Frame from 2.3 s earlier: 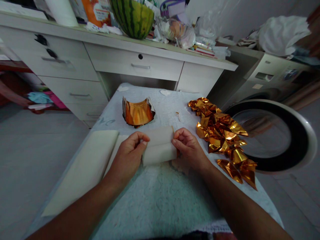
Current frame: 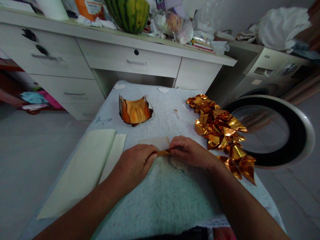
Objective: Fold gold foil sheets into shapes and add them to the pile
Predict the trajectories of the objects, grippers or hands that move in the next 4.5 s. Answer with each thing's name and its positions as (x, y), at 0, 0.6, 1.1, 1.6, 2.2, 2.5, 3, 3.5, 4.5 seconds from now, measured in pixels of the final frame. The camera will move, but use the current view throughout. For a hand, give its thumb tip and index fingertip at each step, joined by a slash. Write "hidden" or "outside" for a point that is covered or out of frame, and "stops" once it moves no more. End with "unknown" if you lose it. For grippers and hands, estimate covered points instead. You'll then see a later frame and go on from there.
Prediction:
left hand: (156, 155)/(157, 157) (154, 151)/(158, 151) (151, 151)/(156, 142) (151, 151)/(155, 139) (151, 152)/(155, 139) (151, 151)/(156, 135) (151, 151)/(147, 126) (151, 151)/(147, 132) (157, 147)/(154, 144)
right hand: (171, 152)/(170, 157) (168, 150)/(170, 146) (167, 150)/(169, 145) (168, 147)/(170, 144) (167, 147)/(168, 144) (167, 148)/(169, 144) (167, 148)/(169, 145) (168, 149)/(169, 147) (168, 143)/(169, 144)

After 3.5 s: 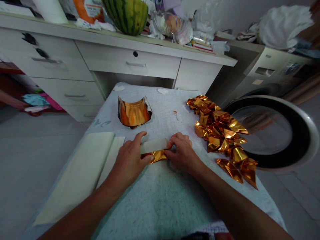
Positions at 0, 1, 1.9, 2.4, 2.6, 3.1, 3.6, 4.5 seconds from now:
gold foil sheet with white backing: (154, 150) (155, 146) (156, 144) (155, 142) (155, 143) (155, 143) (154, 144) (155, 146)
left hand: (150, 154)/(146, 135) (156, 150)/(153, 147) (156, 150)/(149, 134) (154, 147)/(145, 129) (153, 148)/(145, 130) (153, 147)/(146, 130) (151, 147)/(146, 133) (159, 161)/(164, 158)
right hand: (167, 151)/(168, 150) (167, 146)/(168, 147) (168, 144)/(170, 146) (169, 142)/(171, 142) (168, 142)/(171, 143) (169, 141)/(171, 143) (167, 143)/(168, 143) (167, 146)/(167, 137)

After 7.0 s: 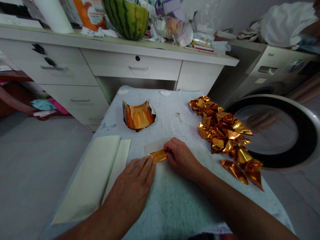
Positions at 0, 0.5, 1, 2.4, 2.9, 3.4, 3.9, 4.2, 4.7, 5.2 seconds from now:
gold foil sheet with white backing: (158, 151) (157, 152) (157, 150) (162, 149) (161, 149) (164, 149) (166, 149) (165, 148) (161, 152) (161, 151)
left hand: (143, 177)/(155, 165) (148, 175)/(153, 166) (152, 174)/(158, 164) (154, 165)/(161, 161) (150, 165)/(160, 159) (152, 157)/(160, 155) (153, 150)/(155, 150) (153, 149)/(155, 147) (153, 156)/(157, 151) (160, 168)/(164, 164)
right hand: (168, 153)/(165, 153) (157, 158)/(164, 152) (158, 159)/(164, 151) (178, 145)/(179, 139) (169, 160)/(169, 153) (177, 151)/(173, 151) (175, 147)/(176, 146) (176, 147)/(176, 145) (173, 156)/(167, 157) (171, 163)/(167, 164)

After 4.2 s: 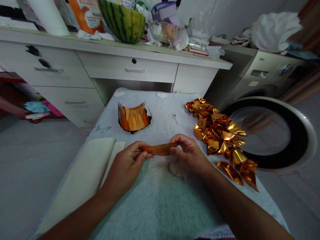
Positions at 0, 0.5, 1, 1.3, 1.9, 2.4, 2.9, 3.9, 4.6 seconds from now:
left hand: (148, 151)/(150, 149) (148, 158)/(153, 153) (155, 170)/(160, 166) (157, 164)/(158, 166) (156, 161)/(155, 165) (155, 160)/(155, 165) (154, 161)/(160, 159) stops
right hand: (170, 148)/(171, 147) (168, 158)/(162, 159) (166, 165)/(163, 166) (165, 163)/(164, 163) (164, 158)/(166, 161) (163, 158)/(166, 160) (164, 158)/(165, 156) (165, 159)/(162, 143) (173, 158)/(163, 139)

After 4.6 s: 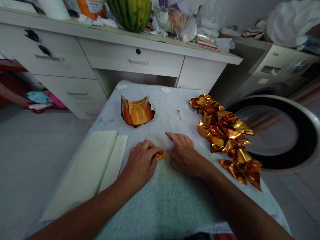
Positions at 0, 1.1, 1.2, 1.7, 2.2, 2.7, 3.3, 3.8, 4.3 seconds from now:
gold foil sheet with white backing: (161, 148) (156, 151) (156, 152) (156, 141) (162, 145) (163, 150) stops
left hand: (156, 156)/(164, 153) (149, 148)/(150, 132) (150, 149)/(151, 133) (150, 145)/(149, 132) (156, 160)/(162, 144) (154, 161)/(163, 160) (160, 166)/(163, 167) (158, 163)/(159, 166) (156, 162)/(156, 165)
right hand: (176, 154)/(167, 134) (167, 156)/(166, 141) (168, 156)/(167, 141) (173, 142)/(175, 130) (171, 142)/(173, 140) (171, 146)/(169, 146) (172, 155)/(164, 154) (167, 162)/(166, 163) (165, 159)/(167, 161)

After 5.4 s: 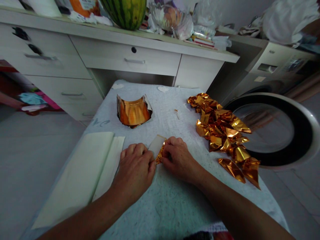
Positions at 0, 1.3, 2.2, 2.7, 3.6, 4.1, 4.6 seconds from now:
gold foil sheet with white backing: (158, 149) (160, 151) (160, 149) (159, 149) (159, 140) (157, 141) (157, 138)
left hand: (152, 161)/(152, 165) (153, 160)/(160, 159) (156, 159)/(161, 159) (155, 157)/(156, 139) (151, 147)/(141, 126) (144, 140)/(145, 139) unknown
right hand: (164, 158)/(165, 159) (164, 158)/(158, 143) (172, 142)/(170, 139) (167, 145)/(166, 141) (169, 141)/(169, 141) (164, 153)/(163, 151) (160, 151)/(164, 147)

